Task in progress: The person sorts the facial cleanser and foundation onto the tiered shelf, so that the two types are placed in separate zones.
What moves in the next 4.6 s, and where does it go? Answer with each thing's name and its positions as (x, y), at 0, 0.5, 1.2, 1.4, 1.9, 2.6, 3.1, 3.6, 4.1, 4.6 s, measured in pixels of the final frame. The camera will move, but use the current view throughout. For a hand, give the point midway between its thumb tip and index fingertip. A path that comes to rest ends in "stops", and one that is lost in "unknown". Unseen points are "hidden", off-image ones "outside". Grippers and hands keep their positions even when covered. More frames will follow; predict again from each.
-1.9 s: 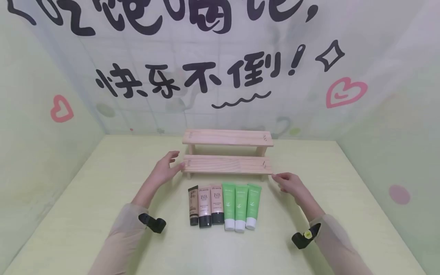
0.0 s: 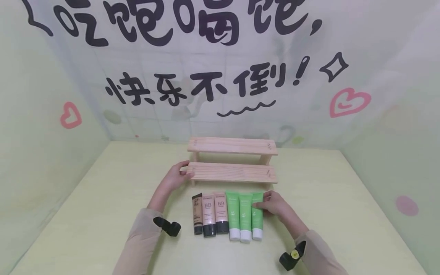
green facial cleanser tube: (258, 215) (262, 212) (259, 195) (255, 188) (241, 176) (229, 153) (221, 140) (218, 133) (212, 128) (208, 128)
right hand: (260, 204) (265, 202) (260, 183) (256, 177) (243, 165) (231, 143) (223, 130) (221, 123) (213, 118) (208, 119)

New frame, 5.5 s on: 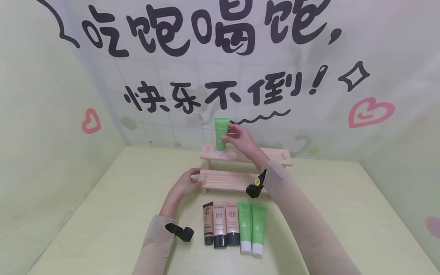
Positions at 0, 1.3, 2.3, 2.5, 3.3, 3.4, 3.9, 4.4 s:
right hand: (223, 132) (243, 139) (267, 186) (266, 195) (262, 206) (261, 208) (259, 212) (258, 210)

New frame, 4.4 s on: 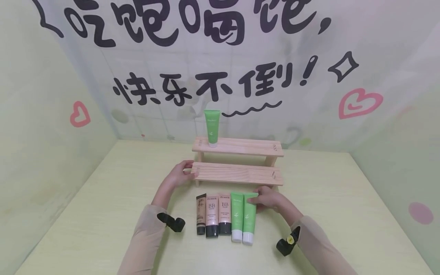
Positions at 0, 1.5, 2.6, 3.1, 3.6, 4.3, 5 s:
green facial cleanser tube: (250, 218) (255, 197) (250, 167) (248, 149) (247, 135) (244, 127) (244, 128)
right hand: (250, 202) (254, 182) (253, 153) (251, 134) (249, 121) (247, 113) (245, 116)

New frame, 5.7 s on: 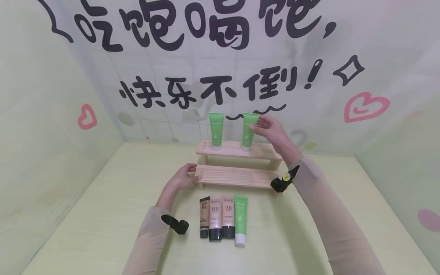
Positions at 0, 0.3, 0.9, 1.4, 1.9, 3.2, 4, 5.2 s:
green facial cleanser tube: (241, 221) (241, 221) (241, 221) (241, 221) (241, 221) (240, 219) (241, 219) (249, 213)
right hand: (253, 122) (259, 127) (261, 147) (253, 166) (248, 186) (242, 202) (242, 205) (249, 195)

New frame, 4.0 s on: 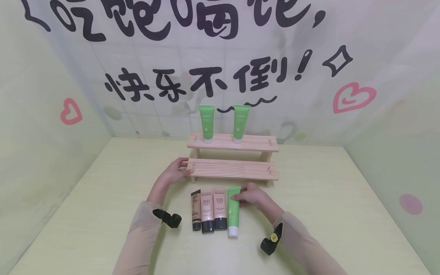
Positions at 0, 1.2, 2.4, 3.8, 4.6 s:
green facial cleanser tube: (234, 212) (241, 205) (254, 183) (271, 136) (268, 126)
right hand: (234, 199) (241, 188) (257, 167) (275, 122) (273, 112)

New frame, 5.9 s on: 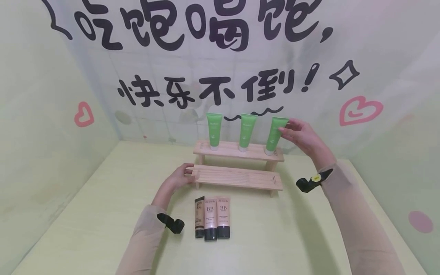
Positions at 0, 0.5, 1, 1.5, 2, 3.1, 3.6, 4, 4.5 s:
pink BB cream tube with black cap: (223, 218) (223, 218) (223, 218) (223, 218) (223, 218) (224, 216) (224, 217) (225, 215) (227, 206)
right hand: (280, 126) (287, 135) (284, 148) (268, 169) (245, 192) (226, 203) (226, 201) (227, 201) (229, 193)

